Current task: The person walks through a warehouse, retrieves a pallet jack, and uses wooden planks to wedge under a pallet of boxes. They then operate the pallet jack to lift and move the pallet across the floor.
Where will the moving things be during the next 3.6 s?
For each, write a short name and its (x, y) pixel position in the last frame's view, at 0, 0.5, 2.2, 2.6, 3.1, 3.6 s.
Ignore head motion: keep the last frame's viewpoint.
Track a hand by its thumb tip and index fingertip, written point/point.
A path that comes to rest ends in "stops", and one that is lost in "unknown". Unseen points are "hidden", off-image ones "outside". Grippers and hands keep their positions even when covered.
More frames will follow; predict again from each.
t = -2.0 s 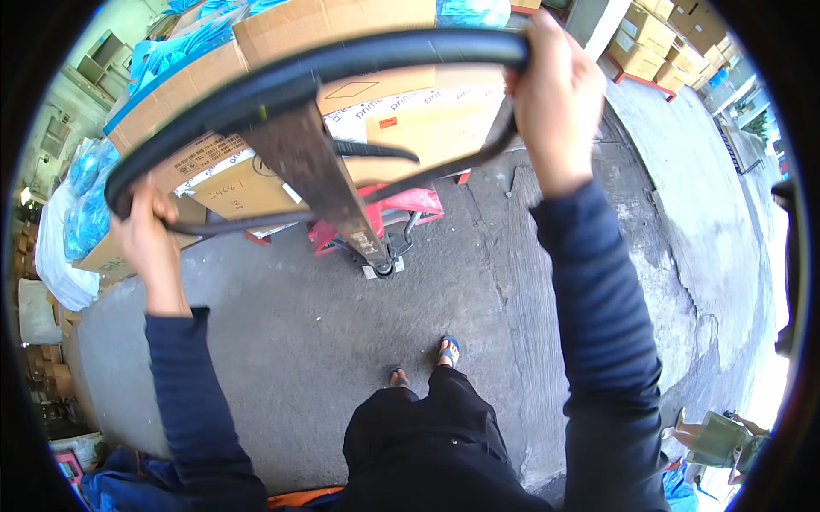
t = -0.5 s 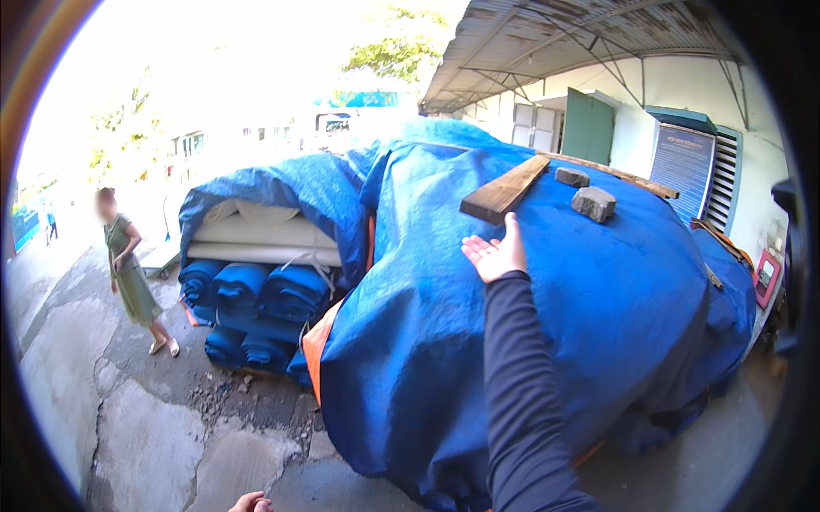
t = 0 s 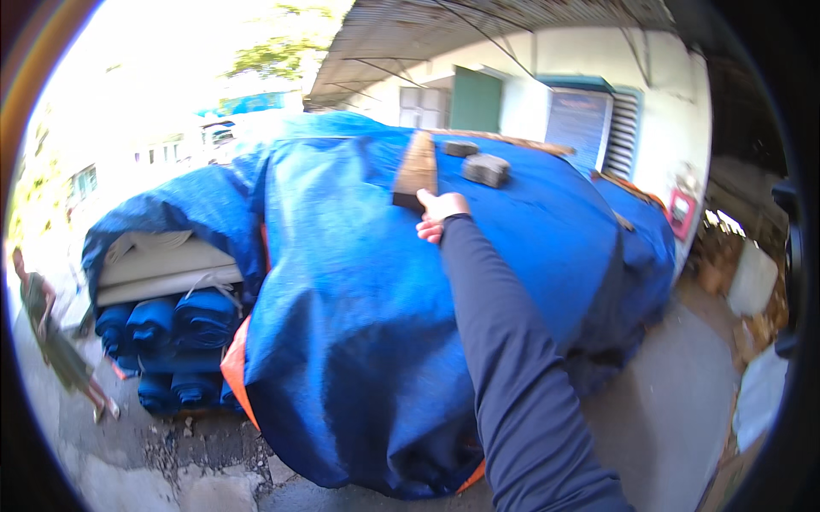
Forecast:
dark brown wooden plank: (500, 138) (500, 138) (506, 144) (573, 174) (572, 258) (565, 383)
left hand: outside (509, 511)/(498, 510) (642, 394)/(641, 404) (647, 224)/(633, 223) (672, 302)/(657, 294) (675, 451)/(656, 469)
right hand: (423, 185)/(424, 212) (630, 335)/(631, 337) (565, 153)/(571, 147) (646, 196)/(657, 186) (639, 221)/(624, 217) (629, 303)/(617, 299)

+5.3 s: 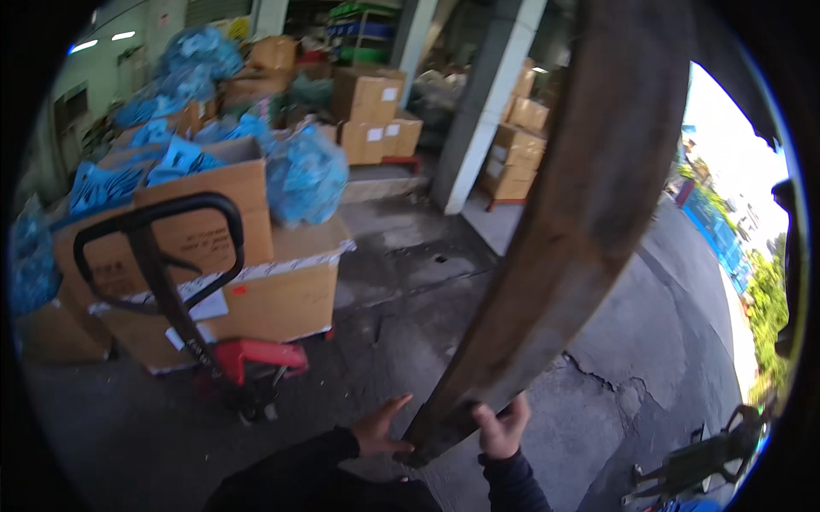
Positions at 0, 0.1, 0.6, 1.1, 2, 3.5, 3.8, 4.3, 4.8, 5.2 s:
red pallet jack: (241, 369) (241, 369) (241, 369) (241, 369) (241, 369) (241, 369) (241, 369) (241, 369) (238, 390) (242, 389)
dark brown wooden plank: (570, 237) (553, 293) (443, 296) (415, 335) (391, 409) (328, 360) stops
left hand: (405, 448)/(403, 395) (430, 412)/(423, 372) (407, 341)/(395, 310) (343, 455)/(340, 468) outside (347, 391)/(345, 399) (344, 387)/(344, 396) (300, 387)/(288, 392) (206, 375)/(197, 385) (212, 405)/(213, 408)
right hand: (472, 411)/(490, 385) (538, 334)/(535, 313) (466, 280)/(463, 283) (420, 321)/(407, 327) (393, 408)/(396, 423) (340, 358)/(335, 365) (337, 355)/(334, 361) (344, 356)/(340, 361) stops

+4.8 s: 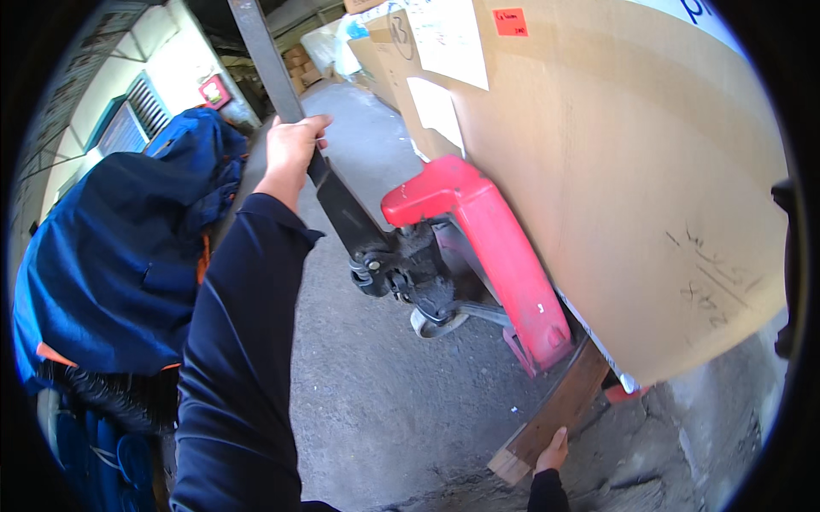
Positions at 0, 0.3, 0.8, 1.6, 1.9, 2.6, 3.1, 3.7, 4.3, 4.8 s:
red pallet jack: (433, 250) (440, 260) (427, 271) (432, 268) (439, 211) (475, 165) (536, 165) (478, 196) (468, 216) (460, 230)
dark brown wooden plank: (560, 407) (562, 407) (547, 409) (568, 384) (571, 336) (558, 344) (564, 342) (580, 337) (582, 327) (581, 308)
left hand: (326, 114)/(317, 122) (277, 147)/(282, 157) (241, 156)/(249, 161) (335, 126)/(329, 140) (287, 69)/(277, 80) unknown
right hand: (563, 429)/(561, 425) (565, 428)/(563, 424) (549, 435)/(548, 430) (576, 398)/(575, 398) (566, 366)/(576, 367) (554, 362)/(561, 361) (558, 366)/(565, 367) (589, 349)/(591, 352) (603, 315)/(605, 319) (604, 304)/(604, 308)

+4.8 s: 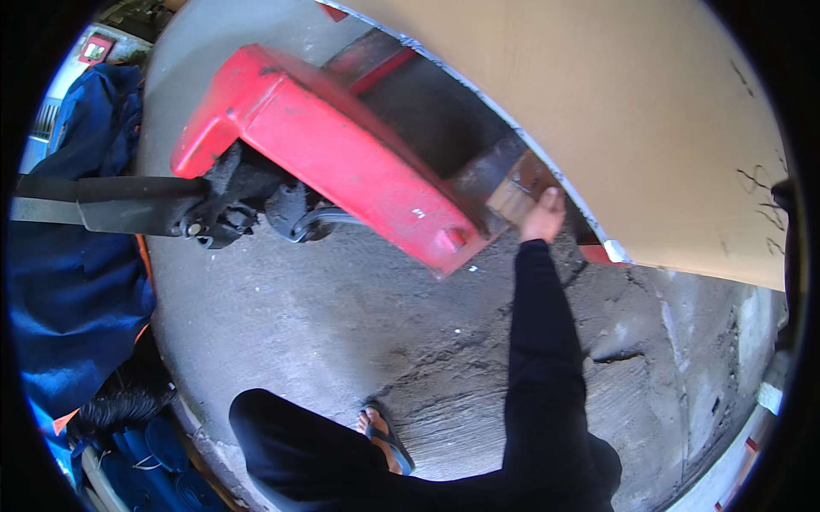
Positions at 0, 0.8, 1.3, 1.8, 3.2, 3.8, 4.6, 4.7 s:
red pallet jack: (269, 179) (289, 163) stops
dark brown wooden plank: (523, 189) (516, 209) (518, 250) hidden (515, 174) (516, 168) (531, 170) (531, 170)
left hand: (119, 356)/(81, 311) (513, 268)/(509, 202) (527, 255)/(522, 217) (530, 245)/(528, 225) (505, 214)/(481, 168) (527, 188)/(506, 140) (536, 227)/(503, 187) (538, 237)/(510, 202)
right hand: (554, 188)/(556, 189) (526, 194)/(526, 188) (527, 210)/(518, 206) (525, 213)/(514, 209) (518, 256)/(530, 245) (511, 297)/(514, 285) (515, 280)/(514, 270) (512, 279)/(510, 270)

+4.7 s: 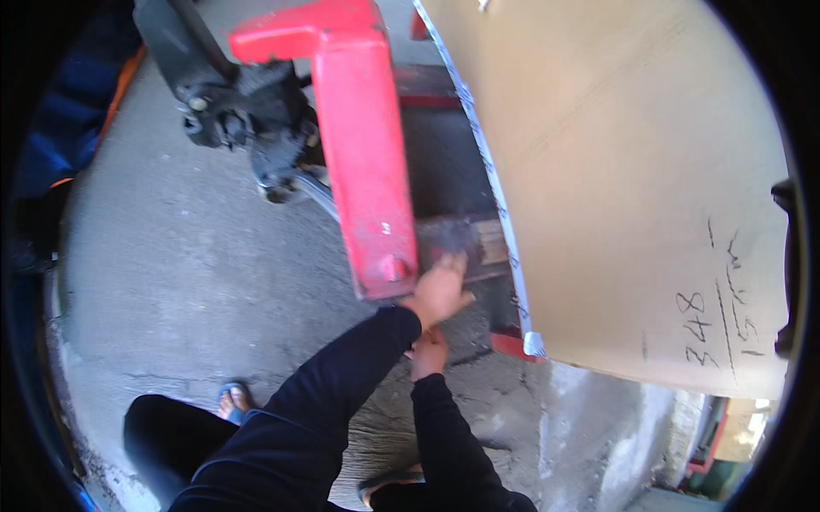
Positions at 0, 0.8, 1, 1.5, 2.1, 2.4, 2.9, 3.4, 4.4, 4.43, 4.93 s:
left hand: (468, 298)/(459, 259) (122, 264)/(155, 259) (47, 314)/(69, 320) unknown
right hand: (423, 327)/(423, 319) (225, 285)/(241, 276) (170, 313)/(192, 306) (180, 83)/(192, 89) outside outside unknown

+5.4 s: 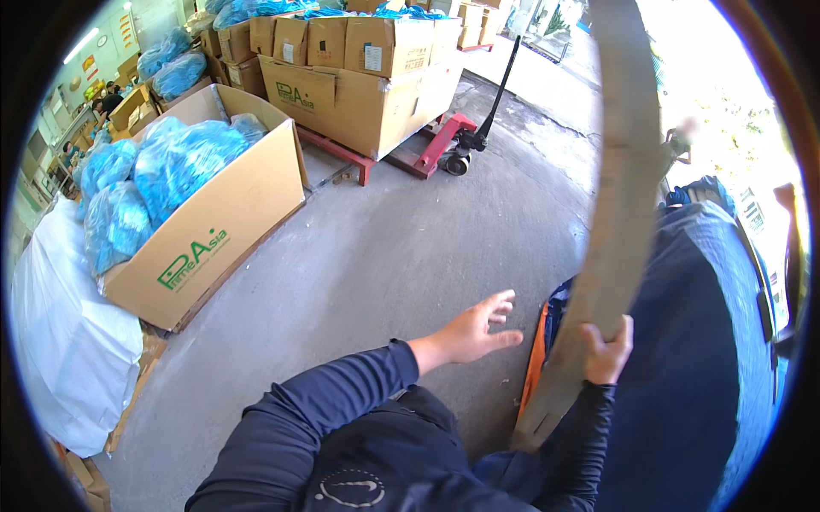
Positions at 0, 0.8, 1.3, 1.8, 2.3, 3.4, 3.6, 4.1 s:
pale wooden plank: (618, 230) (472, 206) (463, 212) (438, 227) (424, 241) (423, 173) (419, 177) (417, 163)
left hand: (517, 338)/(506, 295) (474, 180)/(483, 188) (459, 176)/(465, 186) (448, 177)/(449, 182) (440, 184)/(439, 187) (421, 168)/(419, 173) (425, 176)/(417, 179) (418, 170)/(411, 171)
right hand: (588, 327)/(607, 317) (608, 277)/(599, 281) (584, 232)/(579, 245) (544, 223)/(543, 232) (534, 258)/(530, 265) (438, 187)/(439, 194) (435, 191)/(433, 197) (426, 174)/(425, 179)

